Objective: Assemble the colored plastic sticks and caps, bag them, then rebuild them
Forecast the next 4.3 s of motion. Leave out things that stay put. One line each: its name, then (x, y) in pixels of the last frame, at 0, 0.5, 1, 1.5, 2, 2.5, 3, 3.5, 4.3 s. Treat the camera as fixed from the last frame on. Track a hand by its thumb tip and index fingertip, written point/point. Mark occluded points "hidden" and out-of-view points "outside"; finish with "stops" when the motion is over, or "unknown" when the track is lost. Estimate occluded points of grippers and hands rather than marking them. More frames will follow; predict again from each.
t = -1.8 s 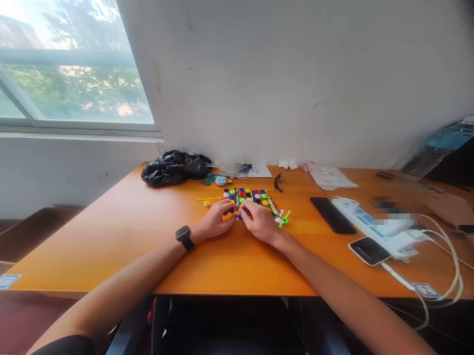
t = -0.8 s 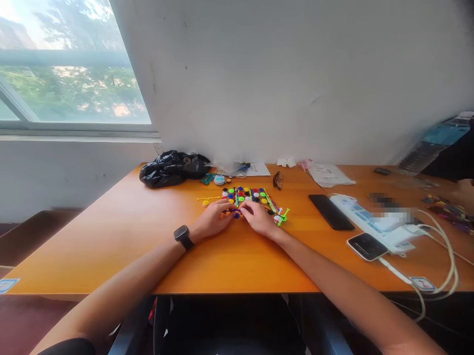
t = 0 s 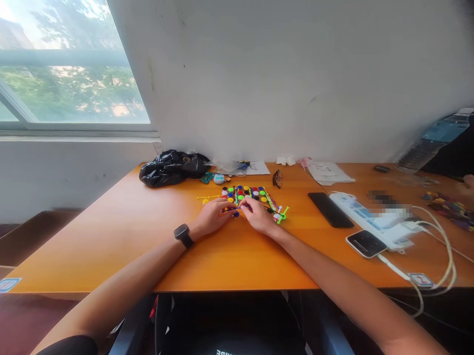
left hand: (236, 211)/(238, 210) (235, 209)/(236, 209) (229, 198)/(225, 205) (227, 194)/(222, 207) (226, 194)/(221, 212) (228, 195)/(224, 206) (229, 202)/(226, 208) (229, 207)/(219, 214) (235, 215)/(238, 213)
right hand: (242, 206)/(240, 208) (242, 205)/(243, 210) (245, 197)/(247, 206) (247, 194)/(253, 204) (245, 193)/(253, 205) (246, 194)/(254, 207) (244, 200)/(250, 207) (240, 208)/(241, 211) (240, 210)/(239, 211)

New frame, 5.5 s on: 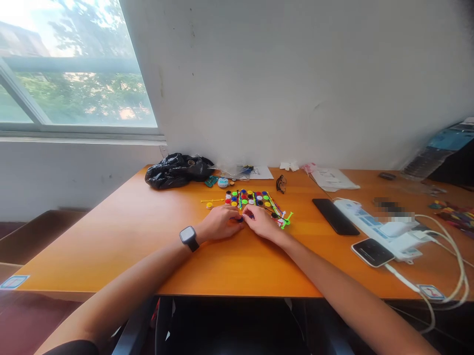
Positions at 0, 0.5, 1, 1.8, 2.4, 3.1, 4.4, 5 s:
yellow plastic cap: (209, 205) hidden hidden hidden hidden (220, 218) (242, 225) (242, 225)
yellow plastic stick: (213, 200) (213, 200) (213, 200) (221, 201) (220, 203) (222, 214) (245, 229) (246, 229)
left hand: (244, 224)/(242, 226) (231, 199)/(233, 205) (215, 190)/(217, 192) (217, 201)/(210, 205) (223, 202)/(212, 209) (219, 213)/(220, 214) (235, 228)/(237, 229) (235, 228)/(234, 229)
right hand: (243, 216)/(243, 217) (249, 201)/(249, 207) (248, 200)/(251, 211) (246, 204)/(253, 216) (243, 207)/(248, 217) (243, 209)/(245, 217) (254, 217)/(251, 219) (254, 207)/(250, 209)

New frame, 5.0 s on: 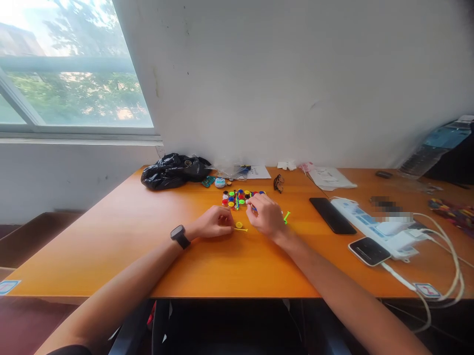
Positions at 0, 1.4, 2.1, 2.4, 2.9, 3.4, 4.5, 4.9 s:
yellow plastic cap: (238, 225) (236, 217) (236, 217) (237, 216) (239, 215) (238, 216) (233, 219) (233, 219)
yellow plastic stick: (238, 230) (233, 210) (236, 213) (235, 216) (235, 215) (236, 217) (231, 222) (231, 222)
left hand: (231, 228)/(231, 229) (238, 220)/(234, 206) (238, 222)/(237, 216) (236, 220)/(235, 217) (237, 220)/(238, 217) (237, 220)/(237, 219) (235, 210)/(236, 200) (230, 203)/(232, 201)
right hand: (250, 207)/(247, 209) (243, 207)/(241, 206) (243, 213)/(239, 213) (243, 216)/(238, 215) (241, 211)/(238, 212) (242, 213)/(240, 214) (242, 207)/(243, 207) (238, 210)/(239, 211)

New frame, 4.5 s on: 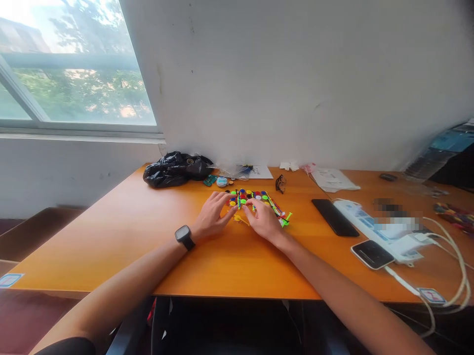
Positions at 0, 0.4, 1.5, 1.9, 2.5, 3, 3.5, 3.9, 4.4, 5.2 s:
blue plastic stick: hidden hidden (264, 216) (264, 216) (257, 220) (252, 238) hidden hidden hidden hidden
green stick with cap: (286, 221) (286, 221) (286, 221) (286, 223) (285, 227) (285, 229) (261, 226) (244, 225) stops
white stick with cap: (281, 221) (281, 221) (281, 221) (277, 231) (273, 235) (271, 252) (232, 244) (233, 235) stops
red stick with cap: (276, 218) (276, 218) (276, 218) (271, 228) (267, 228) (263, 244) (225, 238) (224, 236) hidden hidden
left hand: (238, 210)/(239, 200) (232, 202)/(235, 200) (233, 205)/(240, 206) (233, 204)/(240, 205) (233, 205)/(239, 208) (237, 208)/(242, 213) (236, 207)/(242, 215) (239, 212)/(247, 213) (244, 239)/(250, 217) (244, 237)/(249, 214)
right hand: (245, 207)/(245, 207) (240, 210)/(241, 210) (265, 201)/(263, 204) (280, 236)/(271, 224) (269, 233)/(258, 219) (268, 250)/(253, 237) (225, 254)/(217, 228) (239, 226)/(233, 212) (272, 208)/(269, 194) (272, 204)/(270, 202)

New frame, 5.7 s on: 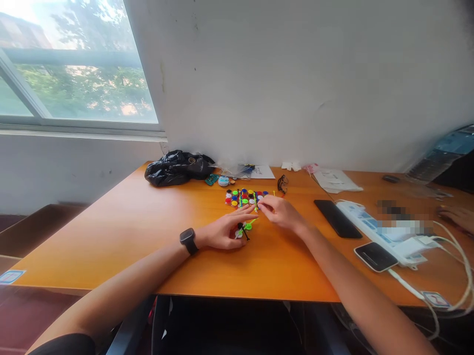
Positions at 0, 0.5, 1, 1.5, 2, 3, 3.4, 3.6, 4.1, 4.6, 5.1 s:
green stick with cap: (248, 226) (248, 226) (248, 228) (242, 226) (241, 225) (247, 231) (244, 231) (248, 237) stops
black stick with cap: (244, 232) (240, 224) (241, 220) (243, 222) (244, 222) hidden hidden hidden (246, 229) stops
clear plastic bag: (228, 169) (228, 169) (228, 169) (228, 169) (228, 169) (228, 169) (228, 169) (228, 169) (228, 169) (228, 162) (229, 157)
left hand: (242, 241)/(261, 217) (242, 235)/(253, 213) (246, 239)/(248, 216) (243, 239)/(251, 212) (245, 238)/(254, 212) (241, 233)/(249, 211) (244, 221)/(246, 212) (244, 219)/(244, 213) (231, 178)/(228, 172) unknown
right hand: (261, 206)/(258, 209) (254, 224)/(249, 218) (251, 228)/(243, 214) (247, 229)/(241, 222) (244, 229)/(243, 222) (235, 238)/(235, 224) (237, 237)/(238, 222) (241, 230)/(241, 221) (243, 220)/(246, 225) (245, 219)/(247, 227) (247, 215)/(247, 219)

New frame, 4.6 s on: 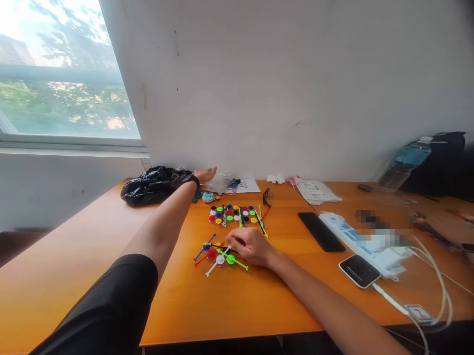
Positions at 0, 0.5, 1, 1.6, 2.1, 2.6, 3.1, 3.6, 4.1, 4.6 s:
clear plastic bag: (211, 178) (211, 172) (208, 171) (208, 201) (210, 199) (215, 201) (215, 187) (216, 177) (219, 190) (222, 188)
right hand: (228, 238)/(230, 247) (230, 234)/(230, 238) (226, 177)/(226, 176) (222, 182)/(222, 187) (224, 181)/(226, 184) (222, 180)/(226, 185) (223, 190)/(226, 190) (234, 169)/(236, 172) (225, 181)/(229, 186) (226, 173)/(230, 180)

